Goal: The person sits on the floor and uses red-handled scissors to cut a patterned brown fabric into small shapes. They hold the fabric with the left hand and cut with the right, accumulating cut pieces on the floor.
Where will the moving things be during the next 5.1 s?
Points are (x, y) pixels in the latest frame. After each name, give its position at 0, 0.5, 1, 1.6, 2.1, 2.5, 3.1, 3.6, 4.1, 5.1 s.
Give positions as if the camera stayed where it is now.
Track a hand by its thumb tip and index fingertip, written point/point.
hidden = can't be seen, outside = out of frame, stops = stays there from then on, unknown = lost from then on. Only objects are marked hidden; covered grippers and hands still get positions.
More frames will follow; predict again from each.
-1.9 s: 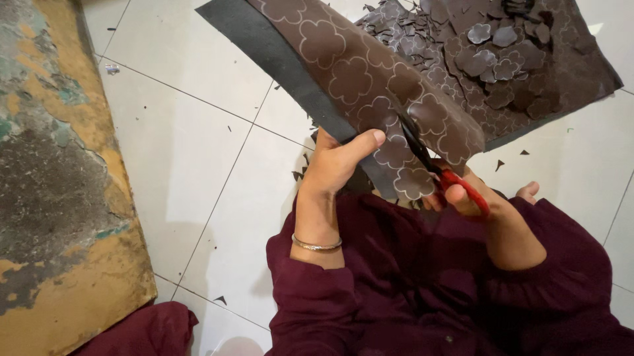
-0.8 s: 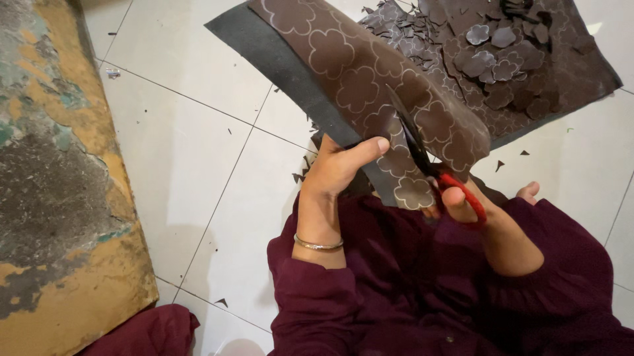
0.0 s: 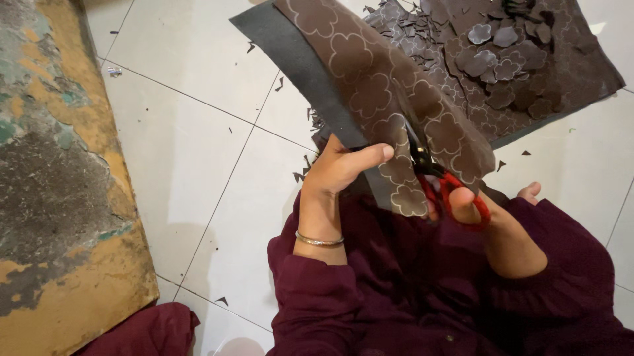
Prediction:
red-handled scissors: (430, 169) (422, 165) (432, 167) (441, 173) (442, 173) (441, 172) (445, 174) (445, 179) (426, 167) (430, 169)
large brown patterned fabric sheet: (381, 89) (368, 97) (368, 91) (367, 98) (371, 100) (374, 100) (384, 106) (389, 109) (384, 103) (390, 107)
left hand: (384, 151)/(385, 121) (349, 139)/(354, 85) (362, 109)/(361, 87) (375, 124)/(364, 94) (383, 131)/(373, 101) (387, 133)/(378, 102) (394, 147)/(390, 115) (396, 156)/(398, 133) (384, 118)/(373, 91) (389, 129)/(378, 92)
right hand: (444, 187)/(425, 194) (421, 196)/(425, 175) (456, 191)/(438, 201) (463, 193)/(445, 196) (468, 204)/(445, 206) (463, 195)/(438, 197) (464, 192)/(435, 193) (458, 189)/(432, 192) (456, 196)/(414, 184) (469, 198)/(441, 200)

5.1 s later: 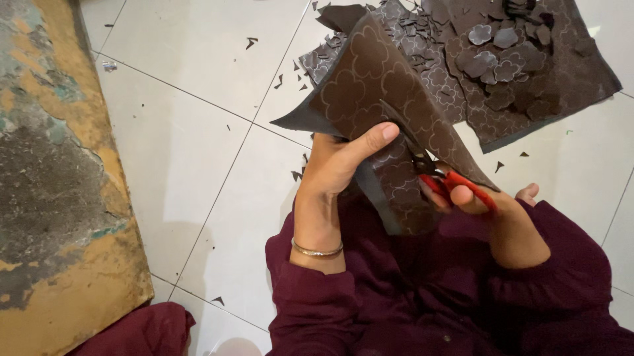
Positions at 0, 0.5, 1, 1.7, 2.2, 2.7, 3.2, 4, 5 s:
red-handled scissors: (430, 169) (428, 168) (426, 166) (416, 162) (423, 165) (424, 165) (428, 164) (425, 161) (423, 157)
large brown patterned fabric sheet: (391, 107) (393, 106) (396, 106) (394, 103) (396, 101) (398, 101) (404, 103) (407, 103) (413, 102)
left hand: (390, 129)/(380, 91) (394, 136)/(385, 96) (396, 138)/(388, 99) (373, 115)/(370, 90) (375, 124)/(371, 106) (381, 128)/(378, 109) (390, 139)/(390, 83) (397, 125)/(389, 83) (399, 137)/(396, 96)
right hand: (469, 199)/(440, 200) (464, 199)/(435, 198) (458, 195)/(428, 195) (438, 189)/(410, 191) (456, 192)/(412, 191) (455, 192)/(410, 188) (465, 192)/(408, 192) (461, 189)/(404, 189) (465, 184)/(405, 190)

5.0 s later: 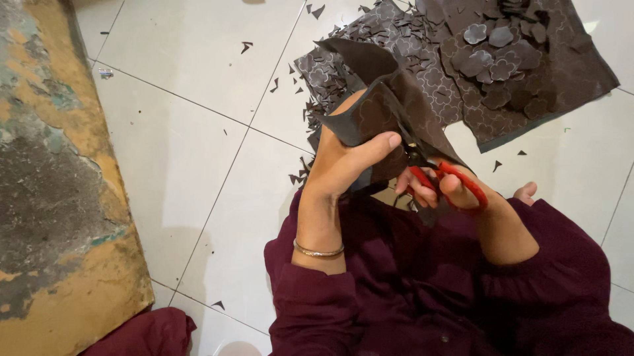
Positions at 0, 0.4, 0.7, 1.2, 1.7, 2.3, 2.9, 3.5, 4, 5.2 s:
red-handled scissors: (420, 158) (419, 158) (417, 154) (417, 151) (416, 146) (437, 124) (448, 114) (522, 98) (495, 109) (408, 158)
large brown patterned fabric sheet: (408, 104) (408, 106) (411, 104) (412, 106) (417, 115) (464, 99) stops
narrow brown flower-patterned fabric strip: hidden hidden hidden hidden hidden (367, 130) (388, 121) (420, 118) (413, 115) (323, 84)
left hand: (394, 140)/(391, 98) (396, 142)/(394, 99) (394, 140)/(392, 98) (394, 138)/(392, 96) (394, 136)/(394, 98) (331, 88)/(368, 74) (387, 121)/(388, 110) (410, 131)/(395, 126) (405, 118)/(410, 113) (361, 110)/(338, 79)
right hand: (461, 185)/(403, 191) (460, 187)/(401, 188) (454, 182)/(401, 190) (457, 171)/(409, 194) (451, 161)/(406, 191) (414, 160)/(413, 143) (422, 137)/(423, 127) (467, 112)/(473, 107) (441, 129)/(440, 124) (408, 185)/(398, 172)

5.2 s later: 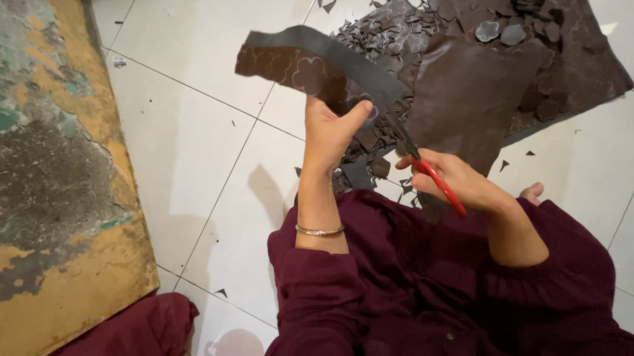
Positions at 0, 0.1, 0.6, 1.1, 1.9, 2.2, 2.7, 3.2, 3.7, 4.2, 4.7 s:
narrow brown flower-patterned fabric strip: (332, 77) (336, 77) (346, 79) (349, 78) (365, 87) (366, 86) (367, 92) (367, 91) (372, 93) (373, 89) (367, 86)
left hand: (368, 105)/(347, 73) (372, 110)/(352, 74) (382, 118)/(369, 85) (385, 120)/(368, 73) (395, 130)/(381, 76) (399, 135)/(386, 75) (385, 103)/(377, 77) (390, 116)/(378, 87) (401, 126)/(394, 92) (405, 135)/(398, 89) (382, 103)/(375, 71)
right hand: (413, 182)/(403, 168) (414, 183)/(401, 170) (417, 177)/(407, 180) (424, 175)/(412, 185) (430, 169)/(416, 186) (433, 170)/(411, 184) (420, 173)/(414, 186) (436, 179)/(416, 187) (450, 177)/(411, 186) (449, 175)/(419, 186) (421, 175)/(416, 188)

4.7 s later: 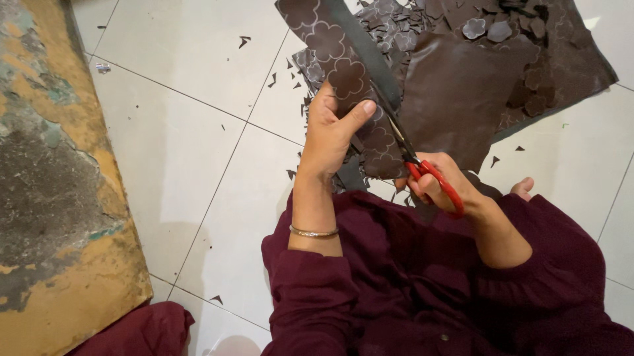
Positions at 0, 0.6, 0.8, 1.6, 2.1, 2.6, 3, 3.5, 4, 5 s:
red-handled scissors: (409, 154) (409, 156) (411, 154) (414, 154) (416, 154) (420, 152) (407, 152) (408, 156) (392, 169) (392, 174)
narrow brown flower-patterned fabric strip: (357, 87) (361, 86) (368, 88) (379, 92) (384, 95) (390, 100) (375, 99) (379, 102) (360, 97) (342, 96)
left hand: (372, 104)/(364, 71) (381, 111)/(374, 74) (386, 116)/(379, 74) (394, 126)/(390, 79) (400, 132)/(391, 74) (403, 139)/(399, 80) (382, 100)/(373, 64) (378, 90)/(373, 70) (365, 89)/(363, 88) (342, 87)/(348, 88)
right hand: (414, 174)/(409, 186) (428, 176)/(407, 182) (429, 177)/(411, 183) (433, 176)/(403, 178) (440, 174)/(401, 173) (439, 171)/(404, 171) (419, 181)/(403, 177) (409, 182)/(403, 179) (393, 192)/(386, 176) (398, 208)/(391, 193)

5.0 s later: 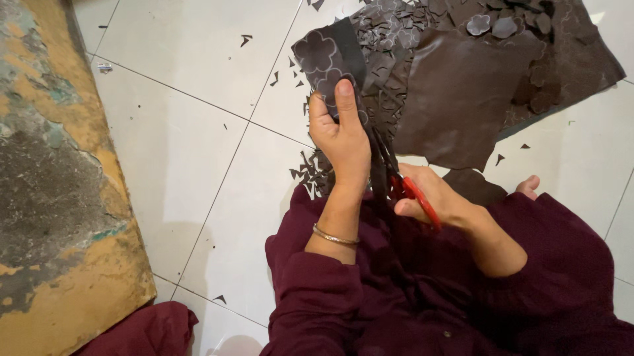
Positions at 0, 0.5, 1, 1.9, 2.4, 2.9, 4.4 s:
red-handled scissors: (395, 173) (416, 148) (419, 149) (420, 143) (423, 135) (429, 131) (441, 119)
narrow brown flower-patterned fabric strip: (345, 94) (393, 100) (393, 100) (395, 101) (396, 101) (395, 99) (378, 116)
left hand: (345, 85)/(351, 87) (398, 100)/(390, 103) (402, 108)/(395, 111) (403, 109)/(394, 118) (405, 112)/(397, 121) (401, 109)/(395, 115) (362, 100)/(358, 93)
right hand: (402, 207)/(394, 192) (424, 175)/(400, 164) (430, 174)/(402, 160) (435, 171)/(408, 165) (429, 143)/(416, 164) (470, 147)/(410, 165) (421, 142)/(425, 139)

